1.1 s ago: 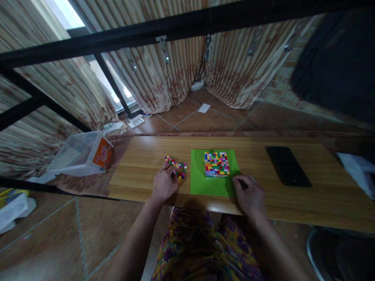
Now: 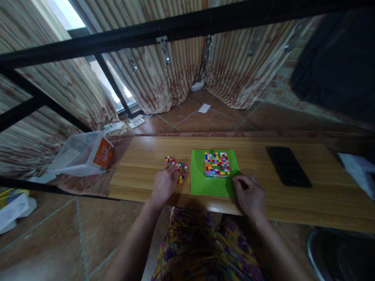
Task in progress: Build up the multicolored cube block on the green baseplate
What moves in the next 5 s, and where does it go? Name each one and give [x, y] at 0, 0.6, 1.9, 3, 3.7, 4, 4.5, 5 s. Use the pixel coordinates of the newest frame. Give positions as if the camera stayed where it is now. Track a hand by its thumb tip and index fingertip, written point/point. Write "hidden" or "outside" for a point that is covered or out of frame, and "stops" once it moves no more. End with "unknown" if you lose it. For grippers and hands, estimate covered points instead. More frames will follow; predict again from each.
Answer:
left hand: [175, 172]/[180, 172] [172, 173]/[177, 171] [178, 169]/[179, 172] [175, 165]/[177, 163] [165, 167]/[168, 166] [164, 166]/[169, 163] [167, 167]/[170, 163] [167, 162]/[175, 159]

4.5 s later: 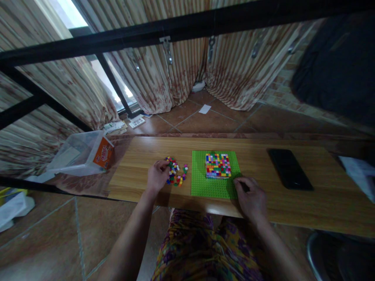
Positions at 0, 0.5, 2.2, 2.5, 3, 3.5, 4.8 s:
left hand: [167, 168]/[170, 164] [167, 162]/[176, 160] unknown

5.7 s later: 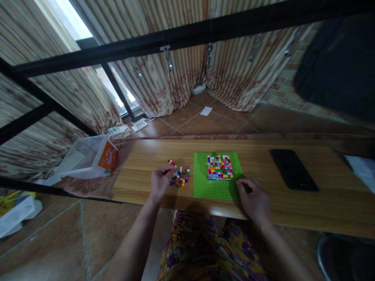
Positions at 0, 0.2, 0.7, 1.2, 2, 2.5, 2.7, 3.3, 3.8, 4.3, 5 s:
left hand: [175, 170]/[176, 169] [176, 168]/[180, 170] [176, 166]/[181, 170] [164, 165]/[170, 161] [168, 166]/[172, 166] [166, 167]/[166, 167] [165, 168]/[164, 167] [165, 167]/[161, 167] [164, 168]/[163, 168] [164, 174]/[164, 181] [166, 175]/[169, 174]

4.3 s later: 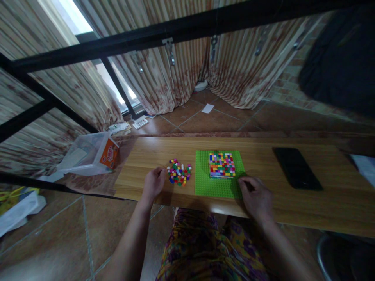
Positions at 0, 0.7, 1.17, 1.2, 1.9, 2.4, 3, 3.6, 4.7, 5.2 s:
left hand: [165, 171]/[165, 178] [167, 172]/[170, 172] [164, 173]/[167, 171] [164, 173]/[167, 171] [184, 183]/[185, 182] [179, 182]/[182, 178] [165, 173]/[168, 171] [172, 166]/[172, 166] [163, 161]/[165, 158] [166, 163]/[171, 164]

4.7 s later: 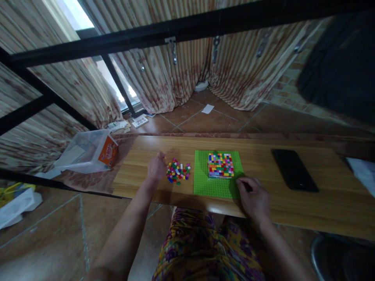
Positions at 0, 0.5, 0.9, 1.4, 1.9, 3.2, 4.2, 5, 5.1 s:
pile of small multicolored bricks: [178, 172] [178, 172] [179, 172] [180, 173] [181, 173] [181, 173] [181, 167] stops
left hand: [163, 160]/[164, 157] [165, 162]/[170, 163] [171, 162]/[177, 162] [174, 163]/[178, 164] [175, 163]/[179, 166] [171, 166]/[179, 164] [187, 164]/[185, 160] [189, 168]/[191, 164] [189, 169]/[191, 165]

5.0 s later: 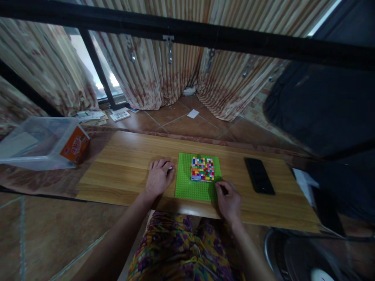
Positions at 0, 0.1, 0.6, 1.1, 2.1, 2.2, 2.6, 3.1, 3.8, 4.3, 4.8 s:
small pink brick: hidden hidden [170, 169] [180, 172] [198, 171] stops
left hand: [173, 170]/[174, 167] [172, 172]/[174, 167] [170, 172]/[172, 171] [180, 174]/[182, 174] [197, 173]/[199, 173] [198, 173]/[199, 174] [197, 172]/[199, 176] [197, 174]/[199, 174] [195, 180]/[200, 172] [192, 180]/[199, 172] [191, 181]/[199, 173]

